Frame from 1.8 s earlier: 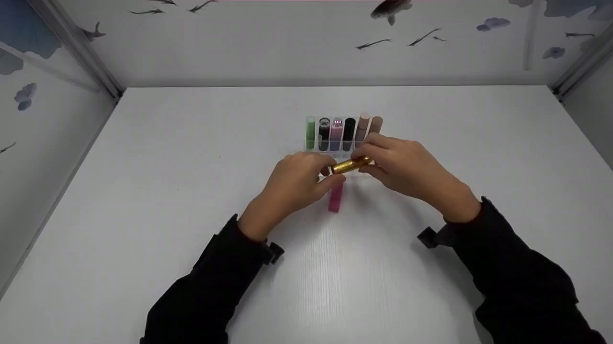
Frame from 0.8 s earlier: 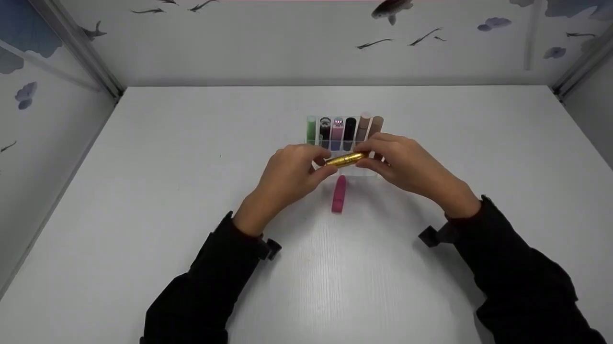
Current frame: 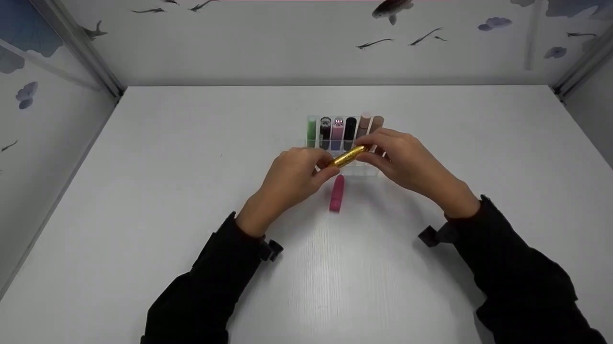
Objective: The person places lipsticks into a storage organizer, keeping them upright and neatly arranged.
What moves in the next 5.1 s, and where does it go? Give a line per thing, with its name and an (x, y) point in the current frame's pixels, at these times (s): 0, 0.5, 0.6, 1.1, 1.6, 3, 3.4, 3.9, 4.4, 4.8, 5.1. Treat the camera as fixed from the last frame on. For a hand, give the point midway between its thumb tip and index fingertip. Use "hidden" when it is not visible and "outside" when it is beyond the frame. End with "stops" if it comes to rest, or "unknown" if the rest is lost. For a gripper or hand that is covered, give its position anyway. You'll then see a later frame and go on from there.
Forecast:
gold lipstick: (349, 157) (351, 156) (352, 155) (354, 157) (353, 162) (378, 137) (377, 145) (375, 148) stops
left hand: (341, 171) (346, 174) (348, 175) (354, 180) (357, 186) (317, 164) stops
right hand: (361, 156) (361, 153) (361, 152) (358, 150) (354, 153) (381, 130) (379, 141) (378, 147) (378, 146) (378, 142) (374, 152)

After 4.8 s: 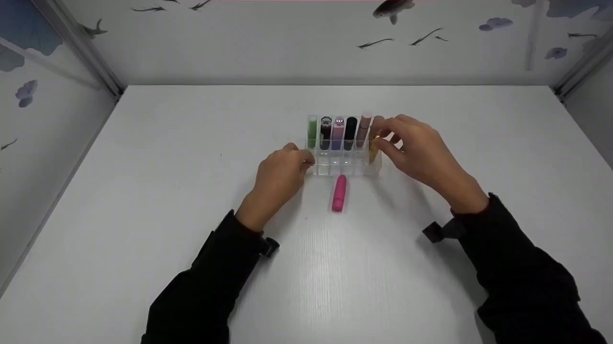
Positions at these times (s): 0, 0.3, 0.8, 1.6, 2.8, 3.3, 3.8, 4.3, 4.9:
bright pink lipstick: (339, 193) (339, 193) (339, 193) (339, 193) (339, 193) (332, 198) (348, 178) (350, 141) (349, 138)
left hand: (317, 166) (317, 166) (317, 166) (316, 166) (350, 183) (343, 189) (357, 167) (355, 134) (347, 128)
right hand: (378, 142) (375, 152) (378, 175) (379, 171) (380, 172) (379, 172) (379, 172) (379, 172) (370, 147)

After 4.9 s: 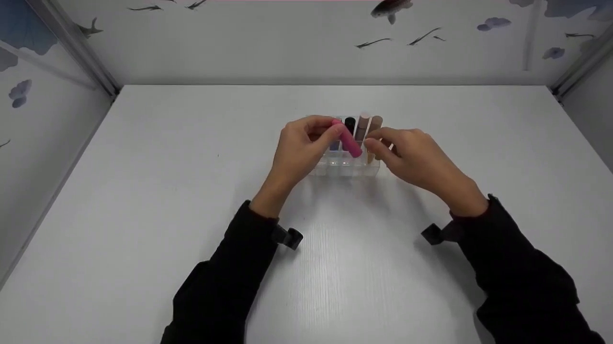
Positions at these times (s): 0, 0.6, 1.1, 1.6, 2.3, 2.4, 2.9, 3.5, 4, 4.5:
bright pink lipstick: (347, 139) (348, 137) (346, 140) (345, 143) (339, 135) (336, 131) (323, 132) (326, 138) (324, 147) (322, 148)
left hand: (345, 128) (345, 125) (348, 127) (352, 129) (347, 123) (344, 120) (331, 123) (335, 131) (333, 139) (330, 140)
right hand: (369, 148) (363, 154) (357, 161) (355, 166) (364, 163) (370, 164) (377, 173) stops

